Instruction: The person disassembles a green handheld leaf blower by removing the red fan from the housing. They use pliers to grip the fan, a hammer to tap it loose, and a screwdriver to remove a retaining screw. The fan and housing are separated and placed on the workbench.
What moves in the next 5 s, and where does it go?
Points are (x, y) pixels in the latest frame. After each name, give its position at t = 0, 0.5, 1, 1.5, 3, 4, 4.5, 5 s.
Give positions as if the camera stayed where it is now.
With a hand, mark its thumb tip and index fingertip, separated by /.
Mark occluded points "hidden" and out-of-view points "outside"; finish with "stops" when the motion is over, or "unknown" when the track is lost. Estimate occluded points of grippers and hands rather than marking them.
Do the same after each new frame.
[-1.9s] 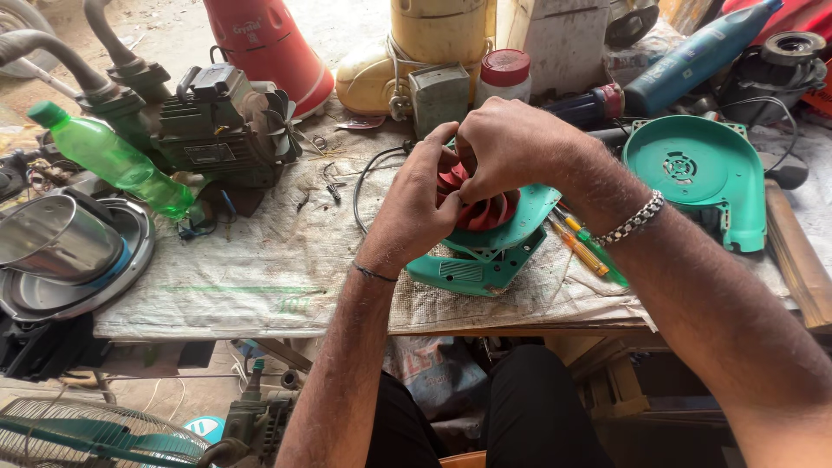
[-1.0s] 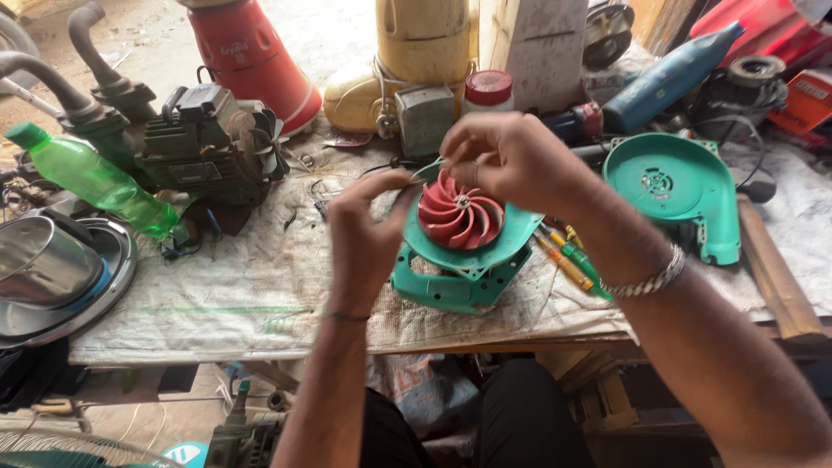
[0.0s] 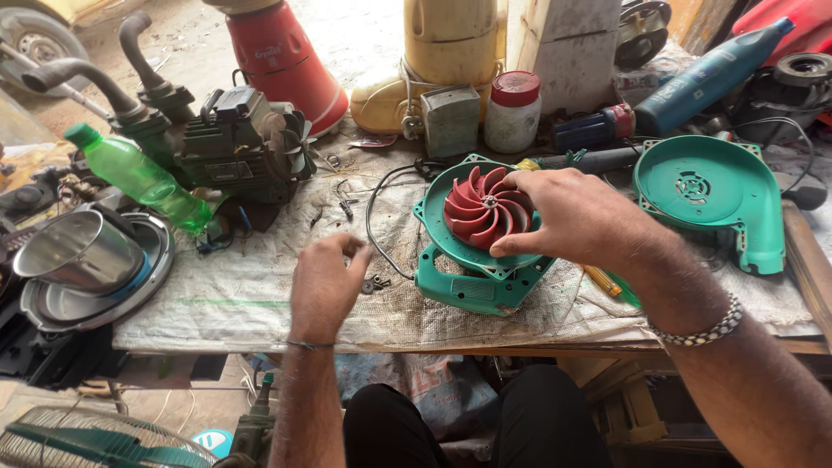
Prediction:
green blower body with red fan: (487, 234) (483, 232) (474, 252) (471, 288) (446, 363) (436, 326) (408, 337) (400, 348)
left hand: (375, 249)/(366, 246) (505, 271)/(468, 165) (510, 309)/(463, 176) (505, 344)/(462, 201) (458, 387)/(466, 205) (426, 362)/(465, 218) (385, 359)/(455, 195) (365, 371)/(461, 201)
right hand: (490, 257)/(504, 186) (497, 253)/(513, 185) (480, 269)/(492, 200) (481, 302)/(489, 226) (508, 369)/(473, 263) (667, 232)/(665, 200) (642, 381)/(620, 354) (630, 380)/(626, 353)

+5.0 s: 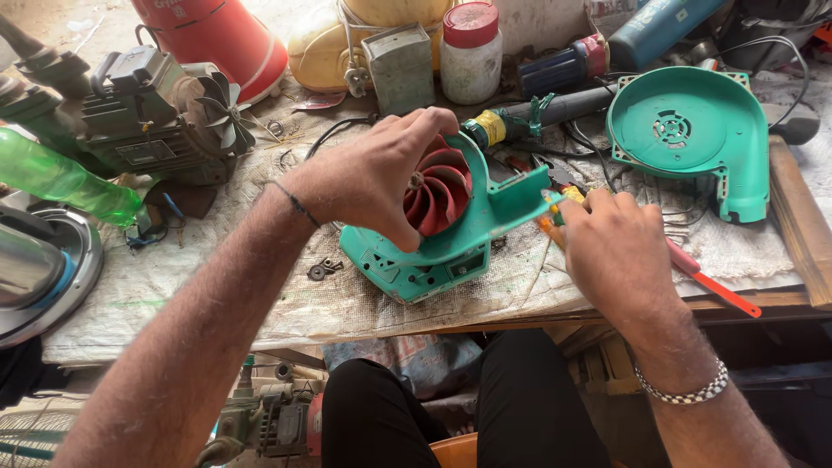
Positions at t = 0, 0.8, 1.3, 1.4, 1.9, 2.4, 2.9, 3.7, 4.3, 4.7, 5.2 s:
green blower body with red fan: (432, 211) (469, 216) (460, 213) (460, 214) (447, 215) (420, 221) (397, 227) (378, 212) (378, 187) (379, 193) (378, 180)
green-handled screwdriver: (556, 211) (556, 211) (556, 211) (556, 211) (556, 211) (556, 211) hidden hidden hidden hidden (604, 172)
left hand: (407, 241)/(453, 119) (488, 254)/(455, 103) (489, 253)/(442, 105) (491, 257)/(442, 106) (474, 260)/(426, 110) (427, 273)/(393, 113) (421, 284)/(339, 121) (388, 275)/(315, 104) (411, 247)/(269, 53) (345, 254)/(294, 76) (405, 222)/(321, 48)
right hand: (576, 230)/(573, 215) (580, 242)/(568, 209) (575, 239)/(573, 211) (570, 240)/(572, 213) (571, 238)/(567, 207) (580, 234)/(588, 204) (589, 234)/(598, 209) (573, 221)/(593, 200) (581, 218)/(587, 197) (577, 217)/(589, 203) (609, 178)/(618, 163)

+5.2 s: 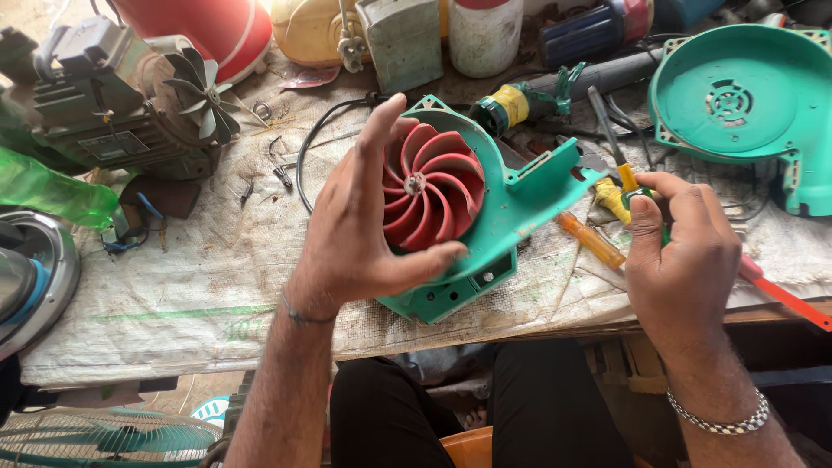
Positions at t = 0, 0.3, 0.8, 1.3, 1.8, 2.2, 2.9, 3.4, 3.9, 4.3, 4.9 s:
green blower body with red fan: (439, 211) (450, 198) (461, 205) (464, 212) (461, 211) (458, 212) (461, 214) (459, 210) (451, 201) (461, 199) (471, 218)
green-handled screwdriver: (633, 192) (645, 191) (694, 203) (655, 160) (674, 172) (657, 187) (651, 181) (649, 208) (754, 146) (768, 155) (629, 222)
left hand: (460, 244)/(392, 98) (466, 228)/(436, 81) (475, 227)/(468, 98) (478, 235)/(472, 111) (488, 239)/(487, 126) (487, 239)/(480, 120) (490, 242)/(504, 133) (493, 247)/(500, 133) (489, 240)/(468, 52) (437, 130)/(404, 45) (424, 192)/(384, 105)
right hand: (638, 197)/(645, 183) (628, 198)/(654, 177) (681, 231)/(699, 174) (646, 196)/(644, 159) (666, 202)/(640, 156) (648, 229)/(644, 172) (645, 218)/(656, 169) (647, 255)/(665, 248) (727, 192)/(771, 166) (733, 188)/(748, 170) (561, 212)/(577, 178)

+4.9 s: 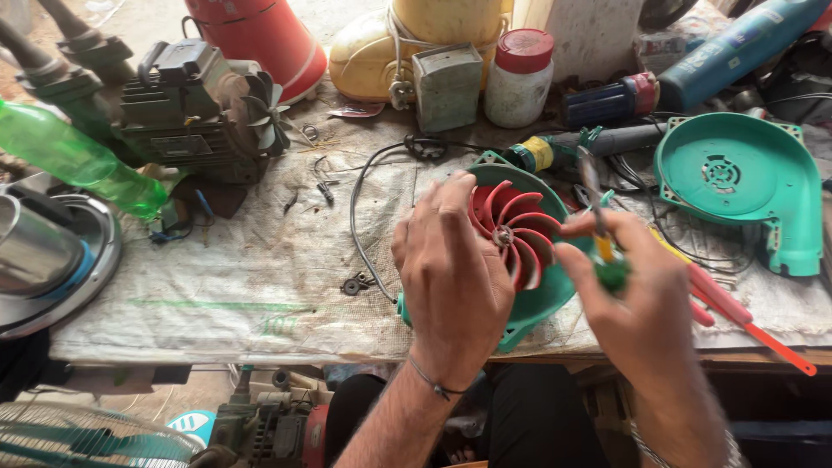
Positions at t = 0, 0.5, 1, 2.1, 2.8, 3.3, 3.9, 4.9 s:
green blower body with red fan: (504, 250) (524, 253) (528, 257) (530, 261) (526, 296) (528, 299) (530, 302) (511, 263)
green-handled screwdriver: (608, 263) (620, 256) (622, 260) (623, 286) (635, 359) (637, 365) (643, 368) (572, 291)
left hand: (478, 229)/(466, 174) (494, 238)/(493, 198) (492, 243)/(495, 200) (461, 236)/(473, 203) (473, 297)/(469, 271) (473, 301)/(469, 278) (474, 313)/(476, 293) (459, 244)/(457, 226)
right hand: (563, 253)/(575, 231) (566, 241)/(581, 206) (565, 247)/(577, 211) (549, 285)/(577, 229) (551, 326)/(584, 267) (548, 333)/(585, 270) (551, 332)/(593, 273) (512, 273)/(524, 243)

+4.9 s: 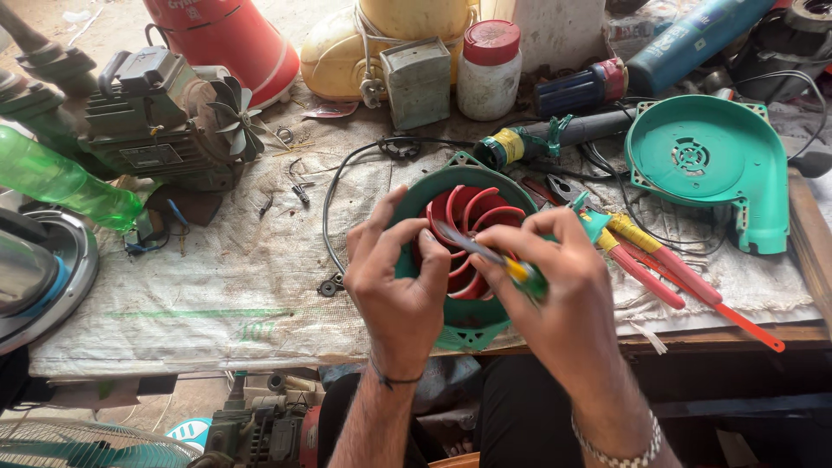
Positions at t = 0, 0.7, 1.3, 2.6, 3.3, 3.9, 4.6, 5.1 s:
green blower body with red fan: (471, 252) (490, 252) (475, 237) (481, 239) (465, 253) (465, 253) (465, 253) (481, 219)
green-handled screwdriver: (525, 276) (646, 197) (638, 225) stops
hammer with wooden handle: (811, 234) (811, 234) (811, 234) (661, 139) (693, 182) (673, 116) (617, 63) (747, 62)
green round blower cover: (706, 159) (706, 159) (706, 159) (806, 168) outside stops
black cable loop with orange connector: hidden hidden hidden (813, 211) hidden hidden (810, 230) (810, 230)
left hand: (425, 236)/(423, 220) (524, 269)/(441, 196) (511, 270)/(419, 155) (515, 234)/(441, 178) (619, 146)/(566, 47) (595, 42)/(563, 51) outside (511, 241)/(438, 165)
right hand: (476, 261)/(487, 232) (620, 199)/(643, 174) (799, 199)/(817, 179) (660, 59)/(644, 73) (682, 98)/(647, 126) (805, 99)/(743, 126) (567, 70)/(594, 76) outside/(664, 54)

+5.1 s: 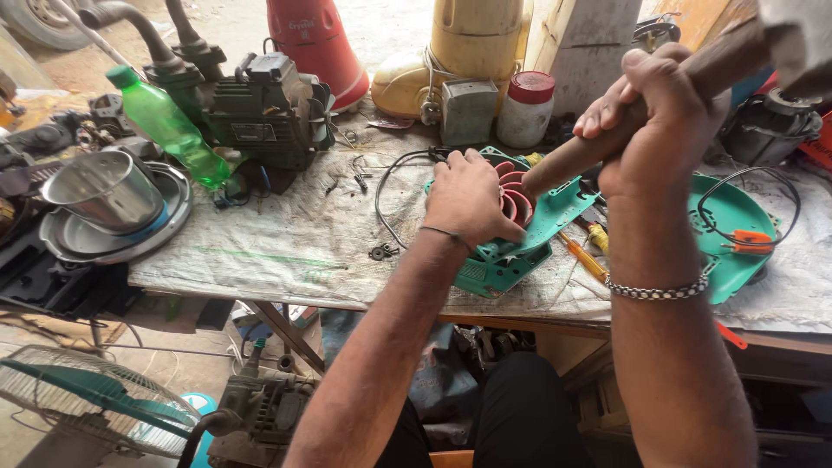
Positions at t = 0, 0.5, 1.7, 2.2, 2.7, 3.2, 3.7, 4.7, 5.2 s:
green blower body with red fan: (502, 218) (508, 199) (480, 206) (480, 206) (478, 193) (471, 188) (479, 184) (492, 201) (488, 213)
hammer with wooden handle: (676, 91) (688, 104) (715, 205) (677, 201) (661, 176) (672, 181) (686, 207) (679, 161) (742, 231)
left hand: (524, 241)/(472, 174) (524, 209)/(492, 116) (488, 234)/(460, 136) (510, 238)/(454, 145) (501, 207)/(466, 136) (492, 196)/(465, 123) (504, 202)/(470, 133) (508, 220)/(486, 147) (514, 234)/(465, 154)
right hand: (640, 62)/(647, 99) (650, 76)/(653, 107) (769, 210)/(744, 238) (739, 175)/(709, 210) (631, 167)/(627, 186) (688, 169)/(687, 184) (726, 206)/(727, 223) (646, 175)/(647, 191) (758, 219)/(765, 230)

